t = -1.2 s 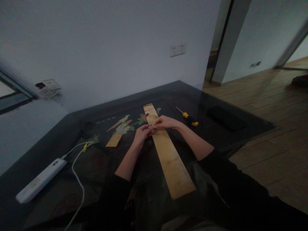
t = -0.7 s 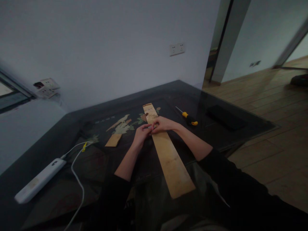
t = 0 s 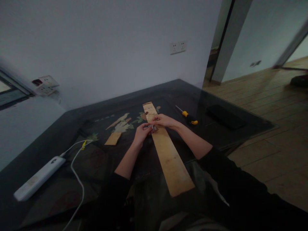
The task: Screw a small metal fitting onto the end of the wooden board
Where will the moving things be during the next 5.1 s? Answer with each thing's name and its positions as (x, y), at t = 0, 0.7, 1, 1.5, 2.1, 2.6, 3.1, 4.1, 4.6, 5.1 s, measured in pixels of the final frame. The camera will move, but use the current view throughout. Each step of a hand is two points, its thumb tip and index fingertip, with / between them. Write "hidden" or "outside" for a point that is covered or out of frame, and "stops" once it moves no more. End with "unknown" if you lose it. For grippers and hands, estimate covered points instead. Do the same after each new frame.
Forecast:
left hand: (155, 127)/(152, 125) (152, 124)/(151, 122) (159, 130)/(159, 127) (159, 131)/(158, 128) (158, 131)/(157, 130) (157, 129)/(157, 128) (153, 128)/(152, 128) (154, 129)/(155, 128) (156, 133)/(156, 131) (153, 129)/(153, 127)
right hand: (150, 124)/(152, 125) (154, 118)/(154, 119) (155, 113)/(158, 117) (152, 121)/(153, 126) (154, 128)/(152, 129) (152, 128)/(151, 128) (150, 125)/(150, 128) (151, 128)/(150, 128) (152, 130)/(150, 130) (155, 114)/(155, 117)

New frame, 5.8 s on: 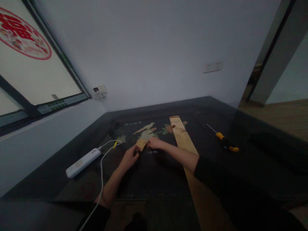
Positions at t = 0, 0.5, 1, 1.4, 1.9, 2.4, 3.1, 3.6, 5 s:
long wooden board: (189, 156) (189, 156) (189, 156) (189, 156) (192, 161) (178, 161) (154, 146) (159, 144) (152, 136)
small wooden block: (141, 144) (135, 143) (134, 143) (138, 141) stops
left hand: (138, 153)/(140, 150) (139, 150)/(140, 150) (139, 150)/(140, 149) (144, 152)/(145, 147) (142, 150)/(144, 147) (141, 150)/(141, 149) (142, 150)/(143, 147) (147, 150)/(149, 145) (142, 146)/(142, 146)
right hand: (150, 147)/(149, 149) (142, 144)/(141, 143) unknown

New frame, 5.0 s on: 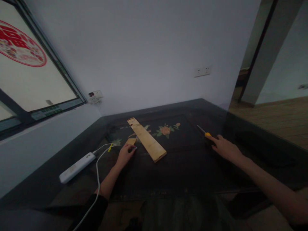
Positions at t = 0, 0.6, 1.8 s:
yellow and black screwdriver: (210, 137) (159, 152) (138, 158)
right hand: (212, 144)/(207, 137) (160, 166)/(156, 158) (150, 163)/(149, 150)

